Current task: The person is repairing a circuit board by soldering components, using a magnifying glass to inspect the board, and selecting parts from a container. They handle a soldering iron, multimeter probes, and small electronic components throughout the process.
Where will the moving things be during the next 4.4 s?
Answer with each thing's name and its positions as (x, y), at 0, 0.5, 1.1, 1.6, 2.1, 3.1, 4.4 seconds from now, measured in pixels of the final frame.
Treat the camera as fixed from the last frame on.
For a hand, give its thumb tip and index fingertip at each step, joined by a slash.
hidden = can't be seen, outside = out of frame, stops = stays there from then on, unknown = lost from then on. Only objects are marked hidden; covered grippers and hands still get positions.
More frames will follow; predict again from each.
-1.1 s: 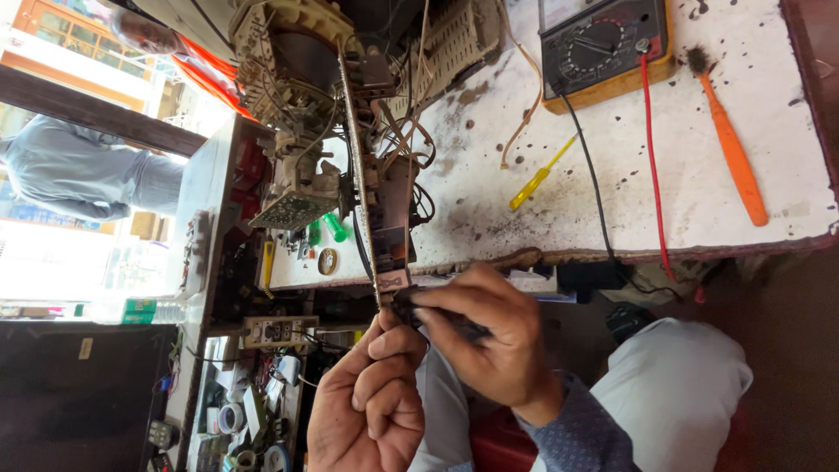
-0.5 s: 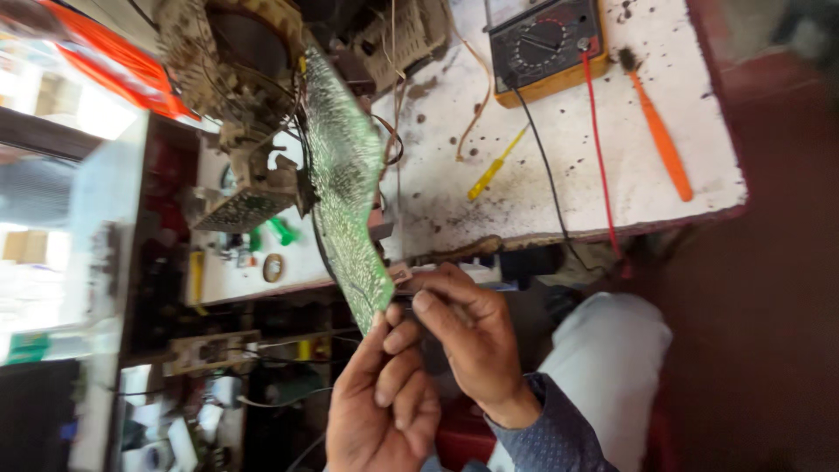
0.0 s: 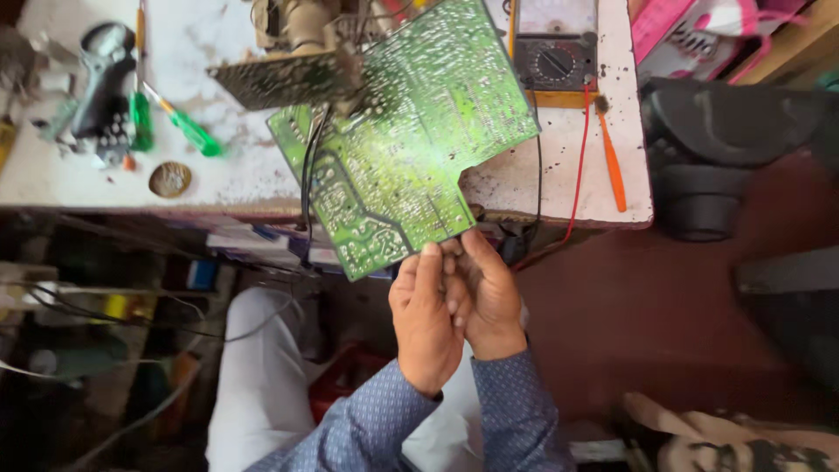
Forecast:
green circuit board: (400, 144) (367, 180) (374, 173) (391, 179) (316, 202) stops
clear plastic box of components: hidden hidden hidden hidden outside outside (199, 359)
left hand: (426, 248)/(449, 260) (426, 258)/(444, 282) (429, 254)/(443, 277) (437, 250)/(451, 282) outside outside (229, 406)/(256, 322)
right hand: (475, 227)/(451, 233) (489, 233)/(461, 244) (494, 230)/(479, 265) (511, 225)/(487, 260) (484, 232)/(467, 239) (345, 253)/(350, 253) (288, 359)/(282, 346)

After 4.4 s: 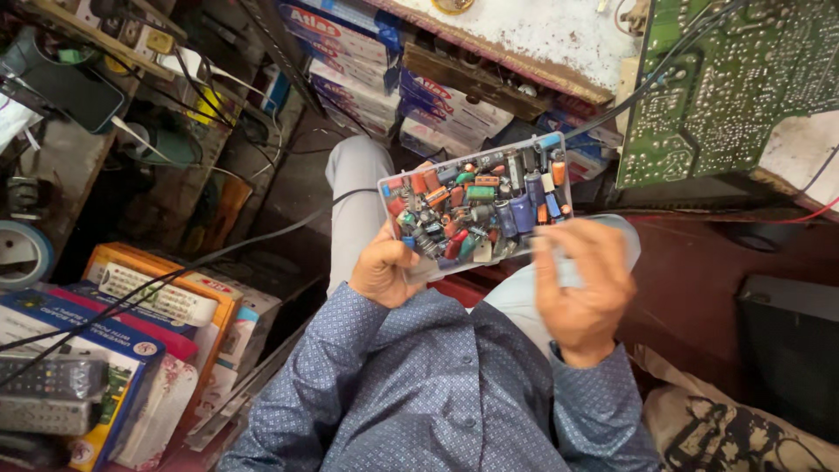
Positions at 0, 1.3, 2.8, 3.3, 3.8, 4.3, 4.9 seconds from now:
clear plastic box of components: (475, 207) (457, 198) (463, 216) (348, 104) outside hidden hidden
small electronic component: hidden hidden hidden (636, 262) (643, 296) (668, 279) (645, 289)
left hand: (410, 264)/(436, 184) (406, 263)/(428, 175) (407, 280)/(427, 194) (288, 196)/(304, 135) outside unknown
right hand: (540, 237)/(548, 223) (485, 232)/(491, 216) (457, 236)/(464, 233) (650, 234)/(636, 242) (650, 286)/(650, 274) (679, 291)/(665, 280) (660, 297)/(645, 296)

